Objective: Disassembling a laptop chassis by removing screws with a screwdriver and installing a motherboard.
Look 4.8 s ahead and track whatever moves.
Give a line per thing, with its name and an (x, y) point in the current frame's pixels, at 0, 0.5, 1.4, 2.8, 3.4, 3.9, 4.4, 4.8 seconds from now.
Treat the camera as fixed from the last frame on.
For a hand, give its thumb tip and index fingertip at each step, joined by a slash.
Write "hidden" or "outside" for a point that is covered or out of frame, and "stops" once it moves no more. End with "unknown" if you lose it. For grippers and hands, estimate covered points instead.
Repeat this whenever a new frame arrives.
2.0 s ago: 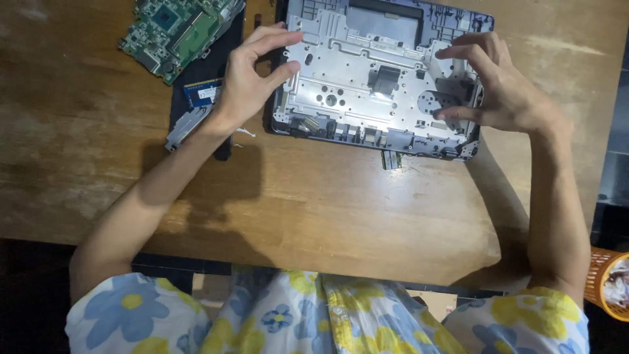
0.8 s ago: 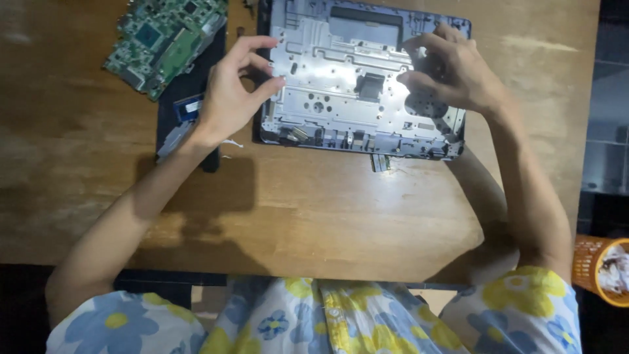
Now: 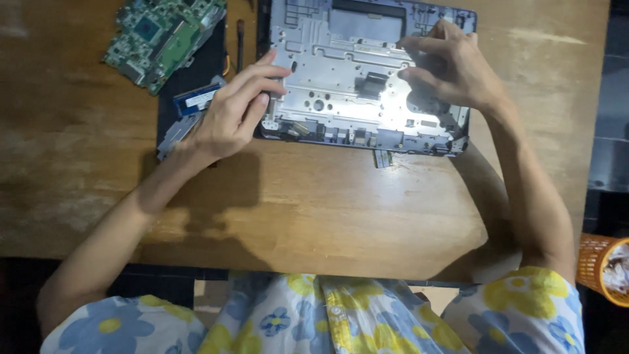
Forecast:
left hand: (266, 95)/(283, 96) (268, 112)/(273, 109) (278, 136)/(264, 130) (303, 138)/(293, 70) (290, 141)/(295, 81) (289, 141)/(295, 85) (291, 142)/(296, 86) (289, 136)/(294, 87)
right hand: (405, 79)/(404, 43) (409, 76)/(409, 46) (403, 79)/(401, 48) (424, 131)/(432, 48) (429, 129)/(425, 57) (424, 97)/(407, 48) outside outside

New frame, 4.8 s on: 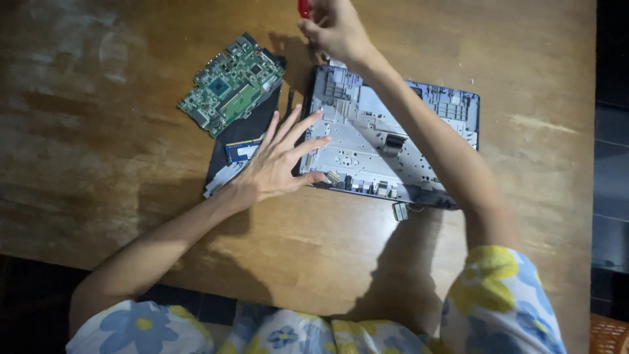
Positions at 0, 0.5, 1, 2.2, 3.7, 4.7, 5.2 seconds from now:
red-handled screwdriver: (306, 15) (403, 62) (430, 55) (404, 71) (404, 72) (387, 113) (385, 114)
left hand: (325, 179)/(331, 140) (332, 102)/(344, 96) (374, 90)/(383, 88) (371, 93)/(372, 94) (353, 89)/(352, 85) (333, 120)/(347, 110) (331, 126)/(338, 109)
right hand: (302, 22)/(305, 23) (394, 62)/(400, 62) (421, 58)/(425, 56) (393, 73)/(403, 74) (393, 64)/(412, 75) (378, 111)/(391, 114) (379, 109)/(392, 113)

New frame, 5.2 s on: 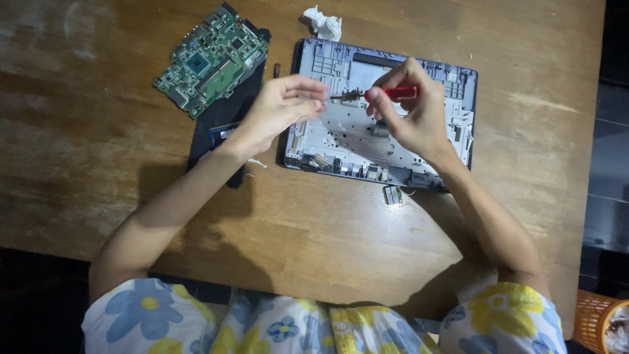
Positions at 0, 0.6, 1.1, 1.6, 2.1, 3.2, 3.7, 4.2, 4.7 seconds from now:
red-handled screwdriver: (374, 94) (337, 89) (336, 89) (337, 89) (333, 88) (303, 92) (300, 87) hidden hidden
left hand: (319, 107)/(326, 88) (286, 99)/(294, 89) (289, 102)/(298, 98) (293, 107)/(301, 102) (295, 105)/(296, 104) (292, 109)/(292, 105) (308, 91)/(296, 90) (308, 91)/(295, 86) (309, 89)/(304, 88)
right hand: (369, 89)/(382, 93) (333, 85)/(337, 86) (330, 88)/(334, 88) (330, 88)/(337, 88) (320, 87)/(332, 87) (306, 84)/(310, 90) (276, 67)/(309, 62) (289, 73)/(307, 73) (304, 72)/(316, 72)

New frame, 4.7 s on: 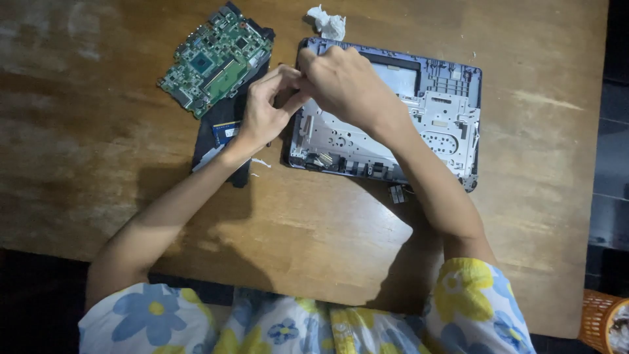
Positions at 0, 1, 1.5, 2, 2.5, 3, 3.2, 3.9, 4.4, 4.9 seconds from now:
left hand: (313, 91)/(307, 90) (273, 93)/(294, 94) (274, 98)/(301, 91) (274, 97)/(297, 97) (277, 98)/(304, 88) (283, 97)/(304, 89) (284, 95)/(300, 91) (279, 95)/(303, 84) (284, 94)/(302, 82) (282, 97)/(294, 91)
right hand: (307, 74)/(320, 74) (302, 73)/(310, 82) (306, 88)/(316, 77) (303, 84)/(312, 79) (304, 76)/(307, 74) (305, 93)/(308, 90) (293, 94)/(299, 89) (301, 75)/(299, 81) (290, 80)/(296, 78) (298, 69)/(305, 81)

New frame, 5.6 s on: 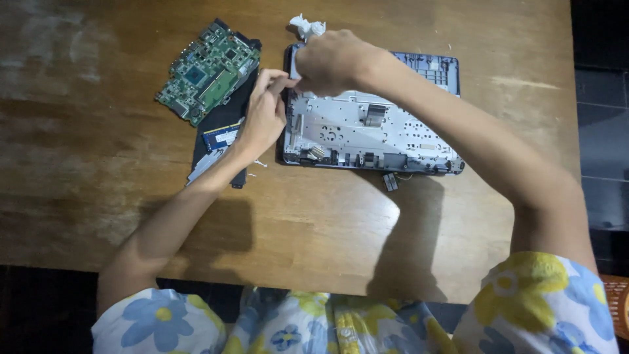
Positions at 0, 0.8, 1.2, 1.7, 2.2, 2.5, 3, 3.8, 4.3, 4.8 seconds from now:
red-handled screwdriver: hidden (488, 83) (485, 85) (489, 88) (474, 81) (448, 93) (437, 107) (435, 109) (433, 110) (430, 104)
left hand: (275, 101)/(292, 86) (309, 89)/(329, 79) (438, 131)/(452, 98) (433, 122)/(447, 102) (431, 114)/(444, 101) (416, 89)/(420, 87) (416, 80)/(423, 66) (423, 88)/(421, 84) (415, 88)/(414, 87) (420, 87)/(415, 87)
right hand: (298, 82)/(318, 82) (485, 90)/(484, 98) (464, 97)/(472, 102) (463, 98)/(477, 100) (479, 80)/(469, 99) (451, 96)/(441, 109) (441, 107)/(427, 125) (432, 114)/(427, 119) (433, 115)/(433, 117) (428, 111)/(427, 115)

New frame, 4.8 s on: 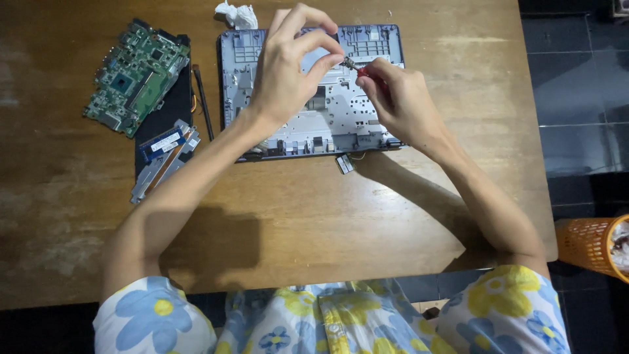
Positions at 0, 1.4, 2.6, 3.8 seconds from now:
red-handled screwdriver: (363, 73) (366, 66) (437, 66) (429, 69)
left hand: (344, 55)/(338, 56) (327, 42)/(331, 33) (397, 127)/(394, 83) (397, 124)/(392, 85)
right hand: (361, 80)/(362, 85) (366, 70)/(361, 77) (433, 64)/(431, 66) (425, 72)/(423, 69)

